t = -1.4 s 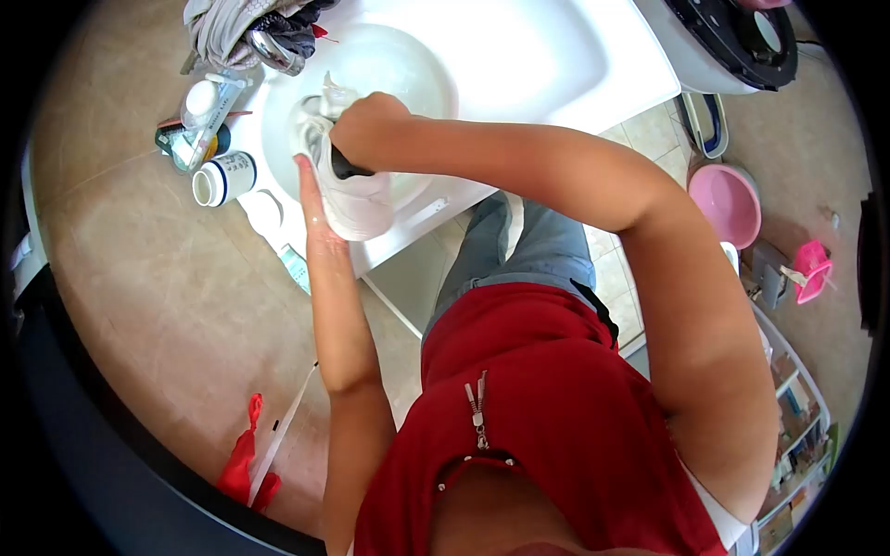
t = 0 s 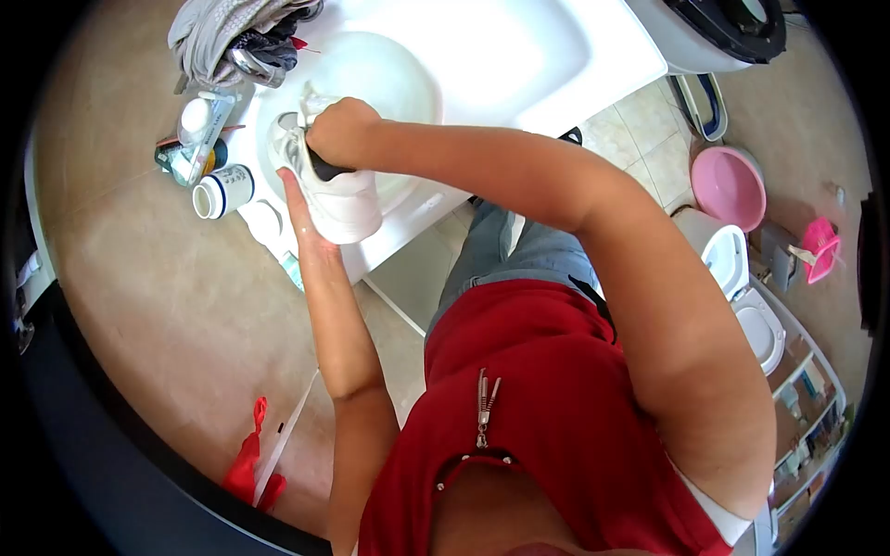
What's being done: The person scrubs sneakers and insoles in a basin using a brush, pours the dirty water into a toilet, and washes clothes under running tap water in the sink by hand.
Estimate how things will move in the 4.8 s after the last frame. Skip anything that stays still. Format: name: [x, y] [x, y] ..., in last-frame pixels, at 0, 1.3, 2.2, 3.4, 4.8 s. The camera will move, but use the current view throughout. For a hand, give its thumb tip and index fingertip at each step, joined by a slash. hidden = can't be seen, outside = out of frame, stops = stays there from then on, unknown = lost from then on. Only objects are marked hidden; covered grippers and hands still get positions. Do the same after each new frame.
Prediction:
white sneaker: [327, 170] [318, 188] [303, 189] [353, 92] [346, 128]
light green scrub brush: hidden [321, 171] [308, 213] hidden [347, 147]
left hand: [279, 166]/[318, 138] [275, 181]/[309, 152] [268, 174]/[311, 161] [356, 104]/[318, 102] [321, 148]/[344, 150]
right hand: [335, 152]/[337, 147] [351, 186]/[360, 180] [322, 206]/[340, 211] [383, 94]/[389, 95] [373, 156]/[382, 158]

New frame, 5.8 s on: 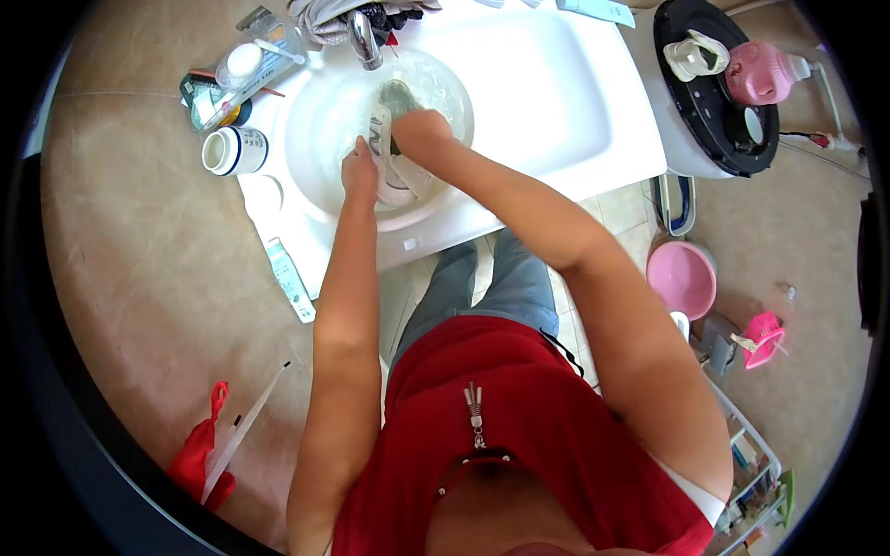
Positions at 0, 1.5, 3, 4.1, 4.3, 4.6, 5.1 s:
right hand: [408, 141]/[411, 142] [400, 128]/[404, 129] [403, 123]/[407, 123] [397, 131]/[399, 128] [408, 165]/[413, 164] [398, 128]/[401, 128] [398, 138]/[402, 138]

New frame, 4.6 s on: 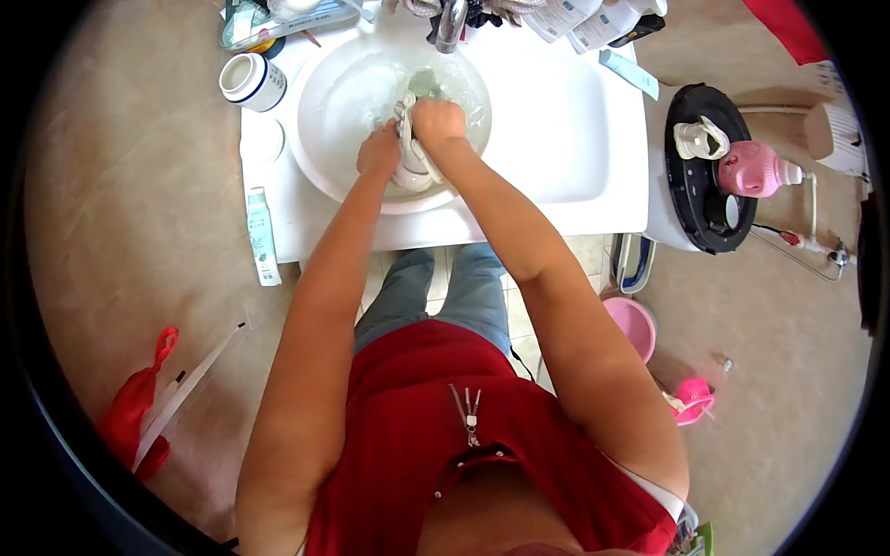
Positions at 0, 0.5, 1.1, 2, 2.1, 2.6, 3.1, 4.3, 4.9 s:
white sneaker: [410, 133] [407, 135] [408, 130] [393, 133] [396, 127] [410, 97] [412, 99] [408, 114] [404, 121]
light green scrub brush: [427, 164] [423, 164] [420, 159] [392, 108] [383, 126] [449, 81] hidden hidden hidden
left hand: [390, 120]/[386, 131] [380, 120]/[380, 135] [390, 120]/[374, 128] [370, 128]/[360, 126] [373, 130]/[364, 130] [410, 133]/[392, 103] [415, 148]/[395, 99] [374, 150]/[402, 93] [397, 155]/[399, 105]
right hand: [423, 118]/[424, 119] [419, 127]/[423, 129] [423, 121]/[425, 119] [413, 133]/[408, 110] [408, 150]/[399, 128] [445, 95]/[464, 84] [422, 100]/[437, 97] [433, 131]/[410, 84] [426, 135]/[412, 100]

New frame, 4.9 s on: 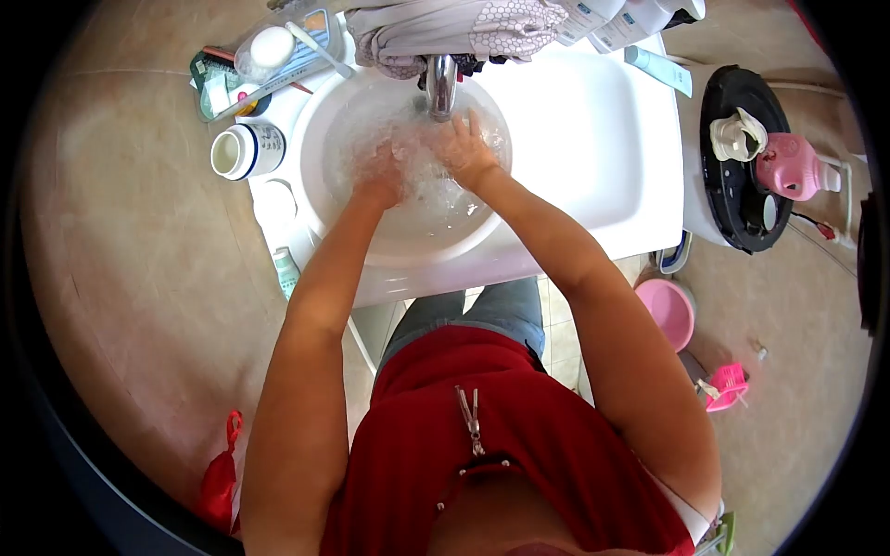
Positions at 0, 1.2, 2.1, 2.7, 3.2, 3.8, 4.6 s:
white sneaker: [417, 156] [413, 154] [401, 159] [378, 207] [490, 203] [714, 195] [686, 198]
left hand: [416, 192]/[410, 137] [400, 190]/[404, 132] [386, 209]/[352, 126] [313, 299]/[232, 204] [483, 327]/[484, 242] [751, 245]/[791, 203] [700, 180]/[699, 163]
right hand: [444, 169]/[422, 132] [437, 174]/[421, 131] [456, 195]/[436, 139] [454, 240]/[471, 181] [523, 224]/[567, 171] [670, 225]/[681, 171] [712, 212]/[703, 202]

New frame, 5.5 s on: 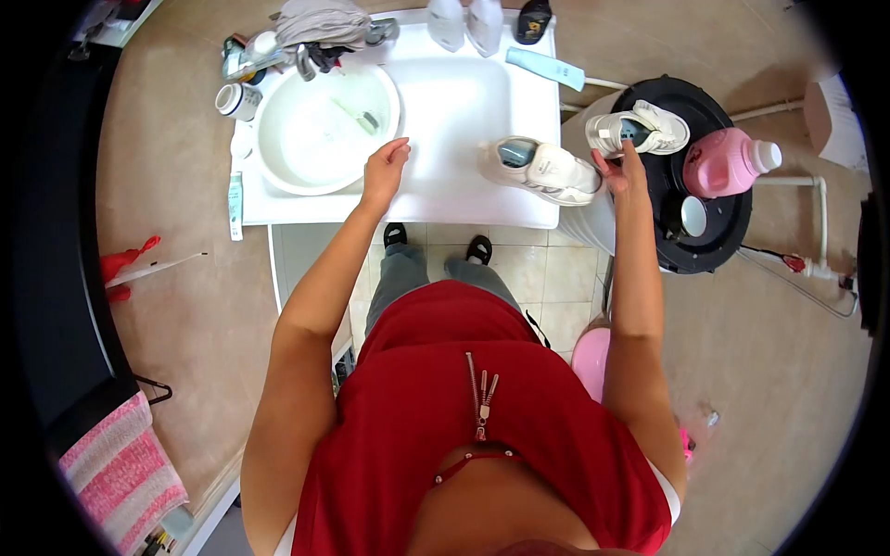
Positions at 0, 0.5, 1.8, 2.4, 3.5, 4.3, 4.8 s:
white sneaker: [637, 131] [382, 125] [309, 119] [324, 122] [313, 130] [331, 122] [331, 128]
light green scrub brush: [357, 117] [357, 117] [335, 142] [341, 135] [350, 96] [315, 117] [338, 108]
left hand: [405, 150]/[408, 143] [340, 133]/[372, 137] [300, 142]/[308, 134] [303, 146]/[300, 123] [319, 144]/[313, 156] [303, 104]/[329, 104] [317, 112]/[339, 106]
right hand: [623, 138]/[612, 137] [376, 160]/[376, 166] [345, 135]/[345, 137] [356, 135]/[353, 128] [359, 115]/[363, 106] [318, 133]/[320, 125] [339, 123]/[342, 117]

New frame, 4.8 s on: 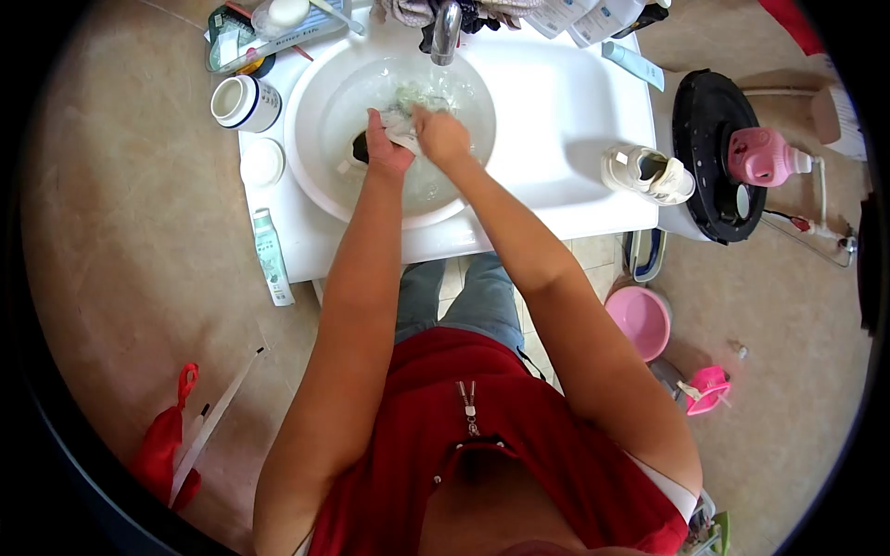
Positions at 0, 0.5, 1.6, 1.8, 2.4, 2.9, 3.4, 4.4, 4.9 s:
white sneaker: [396, 129] [397, 127] [397, 128] [399, 124] [396, 111] [398, 131] [412, 134] [388, 129] [399, 139]
light green scrub brush: [412, 103] [421, 89] [420, 88] [437, 113] [411, 140] [428, 100] [413, 134] [419, 90] [415, 155]
left hand: [370, 109]/[399, 99] [366, 113]/[396, 100] [353, 111]/[397, 99] [351, 111]/[394, 97] [333, 113]/[376, 95] [435, 167]/[419, 146] [391, 110]/[410, 115] [371, 107]/[383, 111] [376, 117]/[390, 118]
right hand: [418, 123]/[415, 114] [423, 107]/[420, 97] [417, 104]/[415, 98] [439, 137]/[435, 123] [421, 165]/[412, 145] [436, 126]/[435, 103] [433, 167]/[420, 142] [421, 117]/[424, 97] [449, 183]/[424, 162]

